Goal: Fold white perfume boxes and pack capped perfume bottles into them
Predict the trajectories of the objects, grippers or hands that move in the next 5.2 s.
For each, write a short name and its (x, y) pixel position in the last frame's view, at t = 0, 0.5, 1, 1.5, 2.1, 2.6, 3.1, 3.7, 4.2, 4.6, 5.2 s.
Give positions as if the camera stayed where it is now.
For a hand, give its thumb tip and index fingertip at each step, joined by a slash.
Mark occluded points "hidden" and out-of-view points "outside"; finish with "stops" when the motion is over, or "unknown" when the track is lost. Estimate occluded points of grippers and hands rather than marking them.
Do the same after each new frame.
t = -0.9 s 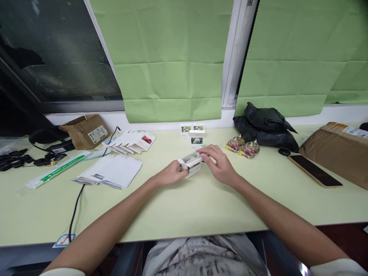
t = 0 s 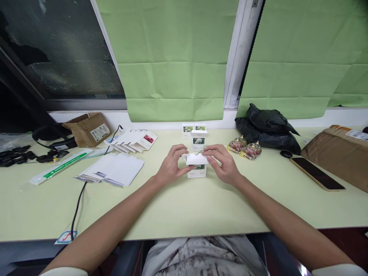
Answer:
left hand: (194, 167)/(189, 153) (192, 163)/(182, 154) (193, 163)/(191, 157) (192, 164)/(190, 159) (190, 158)/(189, 159) (200, 180)/(205, 159) (202, 176)/(198, 156) (203, 176)/(201, 155) (204, 177)/(202, 156) (205, 179)/(203, 157) (202, 174)/(199, 152)
right hand: (210, 158)/(202, 157) (203, 164)/(202, 159) (202, 165)/(202, 159) (200, 167)/(206, 150) (206, 158)/(200, 154) (208, 157)/(200, 158) (205, 156)/(204, 153) (202, 158)/(203, 156) (201, 161)/(204, 156) (201, 162)/(203, 157) (203, 157)/(205, 156)

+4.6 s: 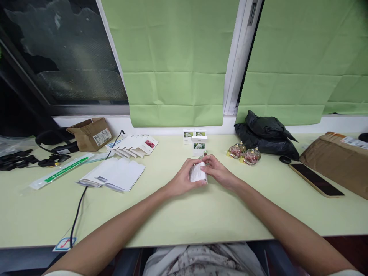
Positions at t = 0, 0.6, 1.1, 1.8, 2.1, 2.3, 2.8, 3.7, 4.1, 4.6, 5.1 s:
white perfume box with flower picture: (198, 172) (197, 173) (193, 170) (194, 170) (194, 170) (194, 170) (194, 170) (193, 171) (193, 171) (192, 170) (174, 152)
left hand: (206, 184)/(203, 162) (203, 179)/(200, 157) (196, 174)/(196, 159) (192, 167)/(195, 159) (191, 166)/(195, 159) (191, 166)/(195, 159) (190, 166)/(196, 161) (189, 165)/(196, 160) (192, 167)/(193, 157) (194, 177)/(194, 166) (176, 157)/(171, 152)
right hand: (202, 167)/(203, 162) (204, 162)/(206, 161) (202, 167)/(198, 160) (202, 167)/(200, 163) (202, 167)/(199, 163) (202, 168)/(199, 163) (202, 167)/(199, 166) (201, 168)/(199, 164) (200, 172)/(199, 161) (200, 171)/(198, 161) (208, 159)/(210, 154)

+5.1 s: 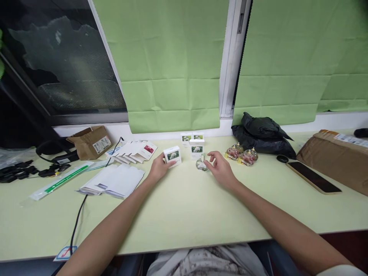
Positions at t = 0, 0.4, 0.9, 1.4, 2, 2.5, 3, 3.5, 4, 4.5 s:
white perfume box with flower picture: (197, 150) (197, 150) (197, 150) (197, 150) (197, 150) (194, 156) (193, 162) (194, 163) stops
round green glass perfume bottle: (202, 164) (203, 164) (210, 160) (215, 158) stops
left hand: (175, 161)/(171, 156) (172, 159)/(168, 153) (169, 159)/(167, 150) (182, 162)/(182, 160) (191, 169)/(194, 164) (191, 166)/(185, 154) (196, 176)/(188, 157) (192, 169)/(189, 158) (191, 172)/(188, 165) (189, 171)/(188, 170)
right hand: (206, 162)/(208, 157) (204, 166)/(205, 159) (213, 161)/(211, 156) (216, 156)/(218, 150) (200, 167)/(199, 163) (202, 166)/(204, 157) (199, 170)/(199, 170) (205, 163)/(207, 160) (205, 165)/(202, 165) (206, 167)/(202, 166)

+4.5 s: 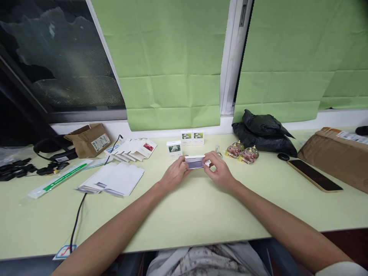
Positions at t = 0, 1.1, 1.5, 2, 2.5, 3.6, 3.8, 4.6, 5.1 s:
round green glass perfume bottle: (217, 154) (216, 155) (213, 158) (210, 161) stops
left hand: (189, 169)/(188, 168) (191, 169)/(186, 157) (191, 167)/(187, 156) (190, 167)/(187, 156) (190, 167)/(187, 156) (196, 177)/(194, 159) (196, 178)/(196, 162) (193, 171)/(190, 159) (195, 173)/(196, 160)
right hand: (206, 165)/(203, 165) (214, 157)/(218, 148) (215, 157)/(215, 149) (210, 158)/(213, 150) (210, 158)/(211, 155) (211, 160)/(210, 154) (209, 161)/(209, 154) (207, 161)/(209, 155) (212, 160)/(211, 157)

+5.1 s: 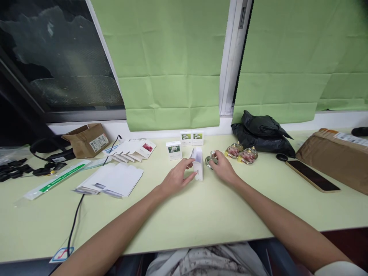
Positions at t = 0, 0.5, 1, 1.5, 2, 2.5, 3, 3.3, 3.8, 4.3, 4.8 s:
white perfume box with flower picture: (197, 165) (197, 164) (194, 161) (195, 160) (193, 161) (191, 159) (189, 159) (191, 159) (195, 162) stops
round green glass perfume bottle: (211, 161) (213, 159) (212, 159) (216, 165) (209, 165) (207, 164) (209, 162) (211, 154) (201, 161) (200, 161) (198, 164)
left hand: (195, 174)/(195, 161) (199, 176)/(190, 159) (191, 168)/(184, 152) (190, 169)/(190, 155) (189, 167)/(189, 155) (189, 167)/(184, 157) (185, 163)/(182, 155) (187, 166)/(186, 159) (188, 168)/(192, 161) (190, 170)/(191, 163) (192, 172)/(191, 159)
right hand: (212, 161)/(211, 157) (215, 152)/(216, 154) (215, 149)/(214, 154) (214, 158)/(215, 158) (206, 161)/(210, 163) (205, 164)/(209, 165) (208, 160)/(211, 161) (214, 152)/(215, 153) (203, 166)/(202, 158) (204, 164)/(204, 157) (203, 167)/(203, 159)

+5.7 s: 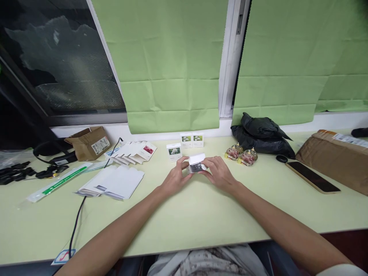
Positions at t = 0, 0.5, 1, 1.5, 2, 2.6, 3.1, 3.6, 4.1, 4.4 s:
right hand: (201, 172)/(200, 164) (202, 169)/(200, 163) (201, 168)/(198, 163) (200, 168)/(199, 165) (199, 169)/(199, 162) (206, 162)/(209, 155) (206, 163)/(204, 157) (206, 162)/(205, 153) (206, 164)/(204, 163) (206, 164)/(204, 163)

